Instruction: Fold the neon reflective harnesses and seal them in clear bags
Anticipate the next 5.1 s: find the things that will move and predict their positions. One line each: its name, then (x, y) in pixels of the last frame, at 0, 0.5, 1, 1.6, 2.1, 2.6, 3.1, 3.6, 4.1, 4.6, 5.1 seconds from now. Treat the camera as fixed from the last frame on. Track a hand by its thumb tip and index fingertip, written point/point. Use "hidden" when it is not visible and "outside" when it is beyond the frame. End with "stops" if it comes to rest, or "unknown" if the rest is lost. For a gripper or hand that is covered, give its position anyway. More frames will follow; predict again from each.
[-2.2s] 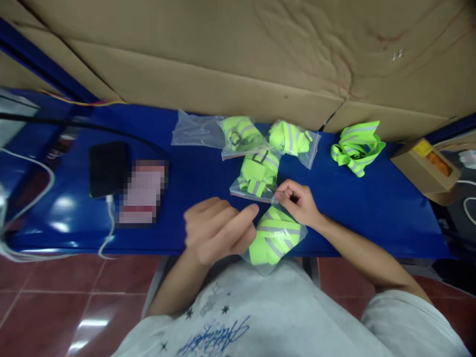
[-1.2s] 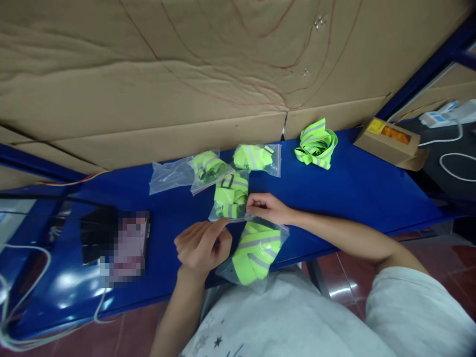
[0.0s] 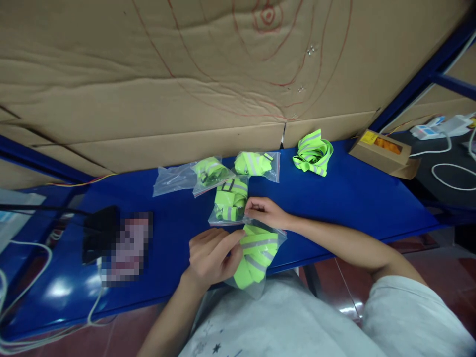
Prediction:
neon harness sealed in clear bag: (256, 257) (255, 257) (255, 257) (252, 258) (256, 248) (173, 167) (225, 140) (217, 160) stops
empty clear zip bag: (176, 179) (176, 179) (176, 179) (176, 179) (176, 179) (176, 179) (176, 179) (177, 175) (163, 146) (225, 197) (234, 207)
left hand: (234, 237)/(245, 234) (238, 236)/(249, 233) (245, 242)/(258, 240) (237, 221)/(242, 212) (250, 249)/(255, 221) (179, 183)/(145, 163) (217, 160)/(216, 135) (183, 187)/(187, 172) (145, 180)/(142, 168) (210, 201)/(221, 198) (212, 208)/(225, 203)
right hand: (241, 216)/(248, 216) (241, 216)/(248, 216) (241, 215)/(247, 216) (242, 218)/(248, 218) (258, 206)/(259, 210) (259, 197)/(259, 208) (253, 202)/(255, 212) (248, 214)/(252, 225) (249, 209)/(248, 218) (253, 198)/(254, 204) (255, 208)/(254, 213)

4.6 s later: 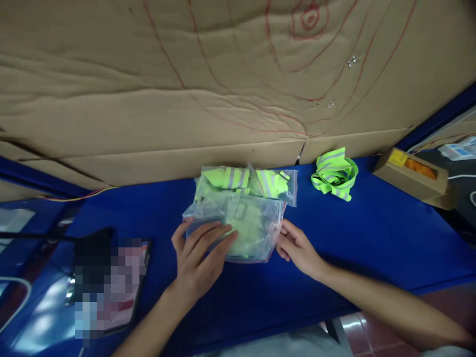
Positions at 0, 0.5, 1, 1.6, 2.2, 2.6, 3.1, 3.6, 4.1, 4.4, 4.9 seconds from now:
empty clear zip bag: (238, 226) (246, 229) (250, 232) (243, 247) (251, 222) (237, 222) (228, 217) (229, 217) (196, 251) stops
loose neon harness with black buckle: (335, 174) (335, 174) (335, 174) (335, 174) (335, 174) (332, 172) (342, 169) (341, 180) (287, 268) (278, 252) (277, 238)
right hand: (274, 234)/(272, 238) (273, 242)/(270, 244) (279, 238)/(274, 234) (276, 246)/(277, 251) (285, 216)/(283, 219) (315, 185)/(330, 165) (333, 177)/(350, 166) (363, 168)/(354, 168) (290, 226)/(287, 231) (302, 272)/(290, 223) (316, 223)/(307, 211)

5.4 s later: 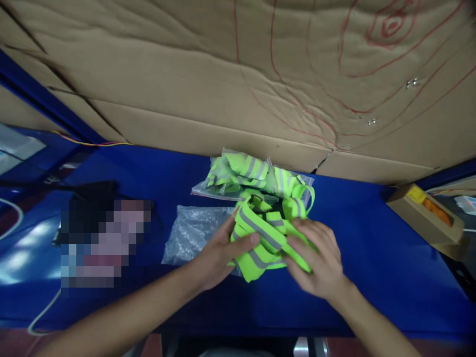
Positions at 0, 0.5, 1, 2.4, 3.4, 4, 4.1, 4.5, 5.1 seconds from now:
loose neon harness with black buckle: (269, 236) (274, 258) (272, 270) (276, 251) (299, 232) (295, 227) (294, 226) (289, 233) (289, 232)
left hand: (259, 235)/(259, 214) (265, 237)/(279, 241) (265, 240)/(269, 226) (256, 218)/(257, 212) (287, 188)/(291, 153) (286, 176)/(287, 156) (287, 175)/(285, 160) (289, 170)/(279, 172) (287, 174)/(278, 164)
right hand: (284, 260)/(280, 248) (269, 296)/(275, 231) (268, 310)/(253, 285) (300, 257)/(317, 219) (311, 152)/(302, 146) (314, 150)/(305, 137) (304, 162)/(304, 132) (288, 173)/(283, 162) (295, 160)/(276, 152)

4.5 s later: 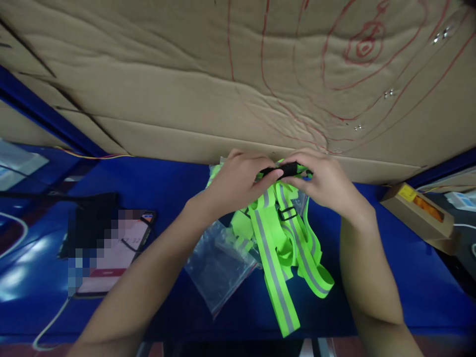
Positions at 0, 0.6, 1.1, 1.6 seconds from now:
loose neon harness with black buckle: (286, 233) (286, 233) (291, 223) (291, 230)
left hand: (283, 174)/(275, 176) (282, 178)/(273, 169) (169, 88)/(188, 94) (192, 89)/(199, 112)
right hand: (283, 177)/(278, 166) (288, 165)/(271, 157) (401, 132)/(405, 122) (426, 151)/(433, 140)

